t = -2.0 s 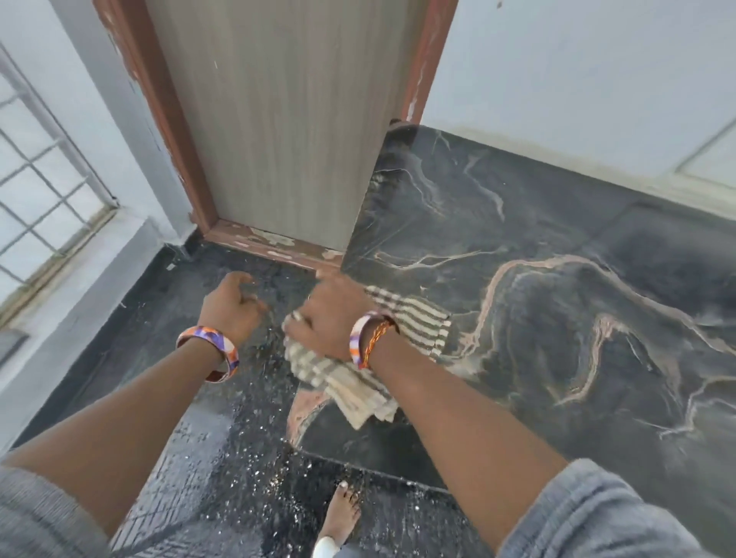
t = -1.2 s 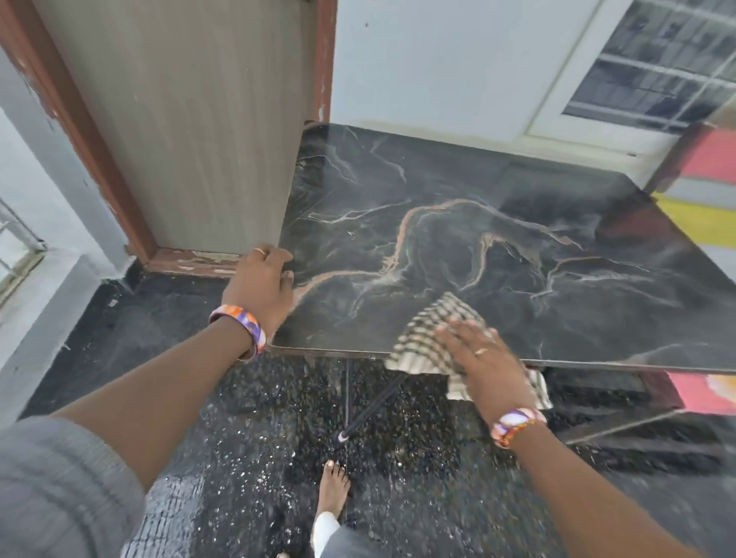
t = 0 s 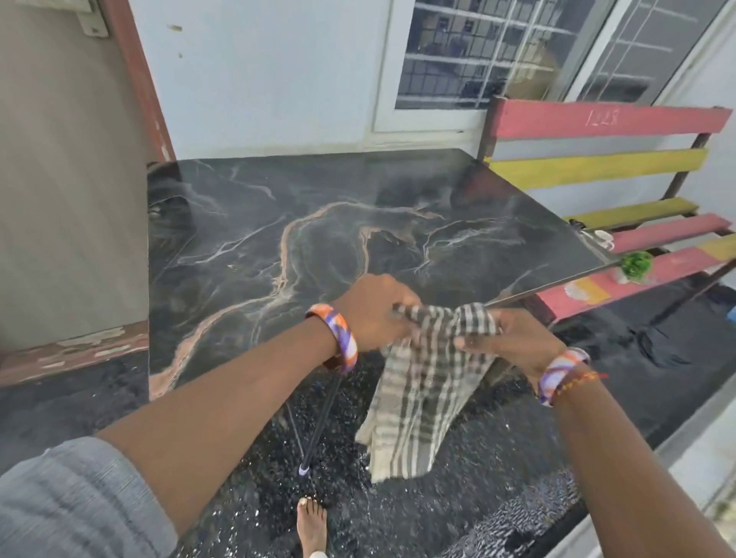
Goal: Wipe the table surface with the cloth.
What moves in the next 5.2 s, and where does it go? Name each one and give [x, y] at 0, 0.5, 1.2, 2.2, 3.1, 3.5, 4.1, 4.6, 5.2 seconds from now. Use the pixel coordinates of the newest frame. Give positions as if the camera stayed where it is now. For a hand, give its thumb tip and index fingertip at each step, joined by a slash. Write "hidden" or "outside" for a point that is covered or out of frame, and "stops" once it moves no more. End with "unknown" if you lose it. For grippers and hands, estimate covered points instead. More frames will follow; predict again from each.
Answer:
checkered cloth: [423, 380] [460, 334] [406, 137] [417, 192] [191, 196] [191, 233] [223, 378] [385, 335] [490, 317]
left hand: [420, 321]/[422, 314] [417, 292]/[426, 283] [392, 74]/[384, 72] [334, 162]/[334, 163] [103, 191]/[108, 192] [96, 212]/[113, 215] [104, 299]/[124, 296] [244, 306]/[260, 301] [363, 349]/[351, 321]
right hand: [457, 347]/[456, 332] [465, 298]/[465, 306] [426, 74]/[426, 73] [406, 166]/[421, 163] [159, 174]/[155, 162] [129, 227]/[151, 244] [129, 422]/[134, 415] [415, 347]/[367, 311] [521, 296]/[514, 261]

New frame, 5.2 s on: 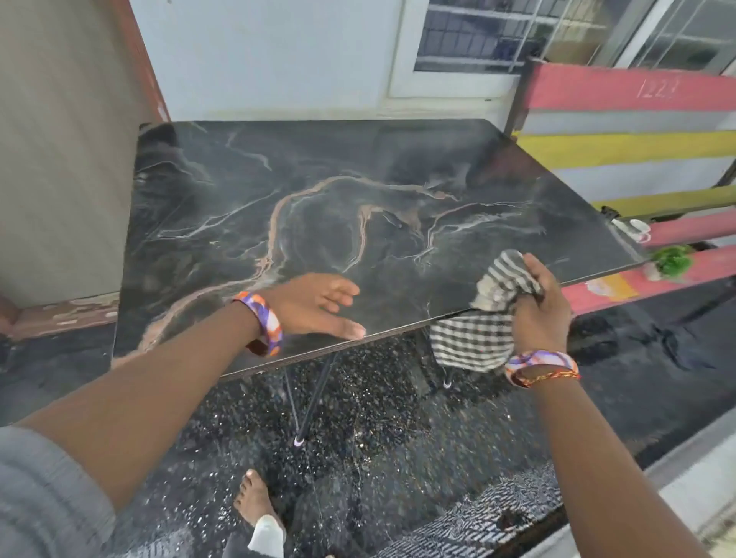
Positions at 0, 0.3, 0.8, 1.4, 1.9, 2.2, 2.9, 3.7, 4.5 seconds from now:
checkered cloth: [489, 320] [389, 323] [382, 169] [369, 257] [373, 250] [272, 209] [273, 137] [150, 202] [367, 314]
left hand: [341, 347]/[335, 312] [423, 272]/[405, 275] [363, 140]/[359, 130] [356, 248]/[340, 238] [222, 194]/[217, 184] [126, 210]/[118, 215] [130, 174]/[145, 193] [91, 229]/[108, 245] [191, 302]/[196, 304]
right hand: [527, 300]/[524, 258] [389, 276]/[400, 216] [393, 169]/[389, 153] [402, 245]/[398, 222] [342, 246]/[375, 228] [238, 224]/[268, 192] [244, 133]/[277, 129] [117, 223]/[125, 198] [370, 343]/[351, 294]

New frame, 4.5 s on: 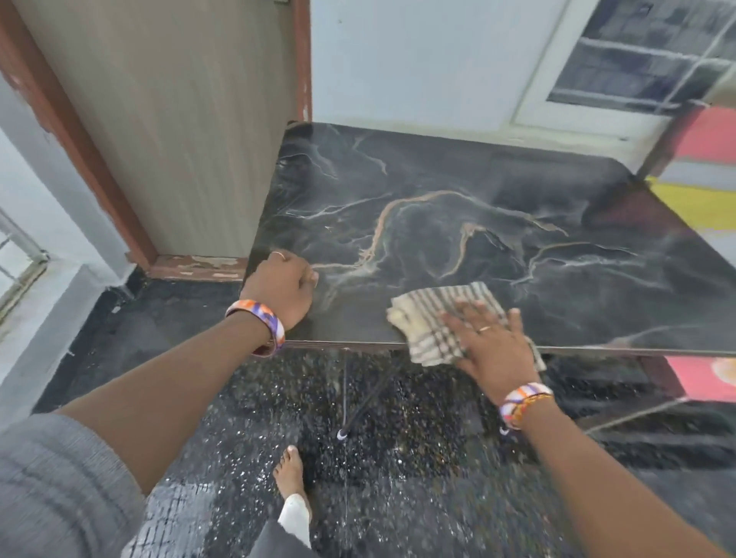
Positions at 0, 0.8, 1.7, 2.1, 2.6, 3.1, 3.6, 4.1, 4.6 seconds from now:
checkered cloth: [454, 326] [346, 245] [438, 314] [532, 336] [343, 335] [263, 264] [301, 143] [424, 158] [470, 154]
left hand: [308, 272]/[309, 276] [296, 199]/[294, 219] [394, 210]/[380, 228] [321, 243]/[310, 260] [217, 269]/[214, 284] [220, 222]/[231, 235] [273, 143]/[264, 142] [329, 147]/[329, 146] [460, 151]/[457, 144]
right hand: [451, 354]/[444, 303] [313, 249]/[322, 226] [414, 322]/[427, 312] [531, 382]/[528, 329] [339, 393]/[323, 333] [246, 272]/[259, 262] [295, 144]/[295, 132] [402, 158]/[418, 161] [465, 157]/[465, 145]

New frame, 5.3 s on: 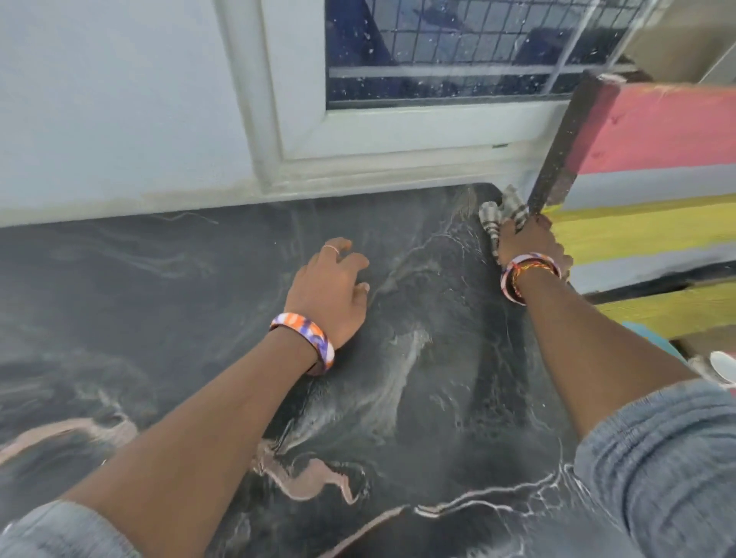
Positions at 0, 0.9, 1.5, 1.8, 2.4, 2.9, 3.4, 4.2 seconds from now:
checkered cloth: [508, 221] [483, 327] [482, 465] outside [684, 506] outside outside outside
left hand: [361, 280]/[363, 255] [225, 398]/[239, 361] outside outside outside outside unknown
right hand: [511, 222]/[533, 224] [465, 344]/[476, 306] [430, 490]/[462, 432] outside [662, 536]/[669, 465] outside outside outside

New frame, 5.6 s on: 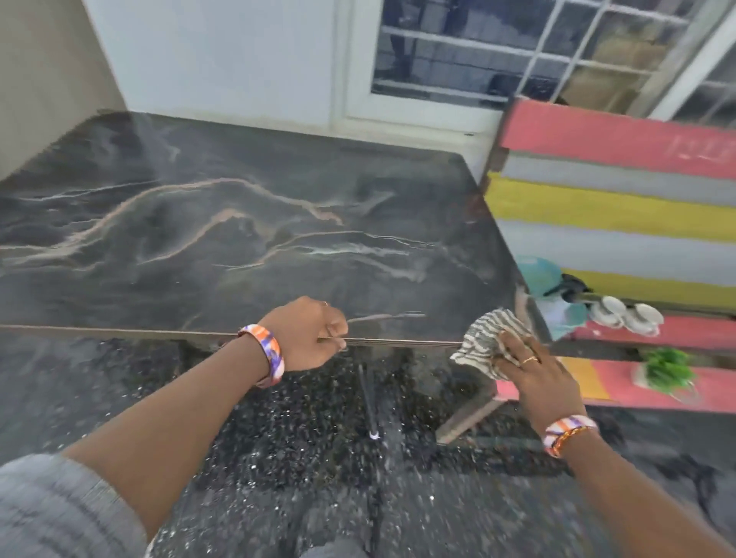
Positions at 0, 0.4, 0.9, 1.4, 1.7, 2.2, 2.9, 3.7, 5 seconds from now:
checkered cloth: [492, 343] [604, 400] [596, 314] [604, 243] [628, 207] [598, 219] [571, 213] [590, 236] [573, 227]
left hand: [340, 340]/[340, 337] [480, 325]/[473, 315] [626, 264]/[593, 270] [585, 216]/[566, 219] [661, 226]/[649, 175] [618, 175]/[635, 178] [598, 183]/[607, 180] [633, 200]/[634, 206] [605, 197]/[602, 200]
right hand: [538, 416]/[506, 386] [619, 386]/[614, 376] [663, 274]/[595, 276] [625, 214]/[621, 215] [647, 186]/[637, 183] [657, 197]/[606, 222] [606, 188]/[602, 184] [631, 212]/[626, 212] [622, 215]/[613, 215]

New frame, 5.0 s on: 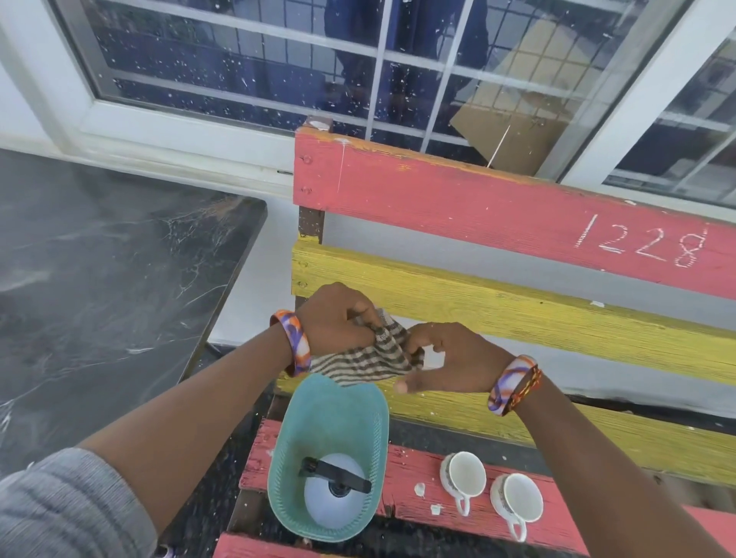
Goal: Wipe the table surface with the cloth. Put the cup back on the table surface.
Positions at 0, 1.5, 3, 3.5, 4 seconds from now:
checkered cloth: [368, 357] [341, 434] [335, 423] [335, 423] hidden
small white cup: [463, 476] [463, 476] [209, 348] outside outside
small white cup: [517, 499] [517, 499] [296, 336] outside outside
left hand: [373, 335]/[382, 334] [391, 383]/[383, 375] [202, 387]/[215, 298] outside outside
right hand: [391, 379]/[398, 366] [405, 409]/[389, 408] [272, 369]/[277, 304] outside outside

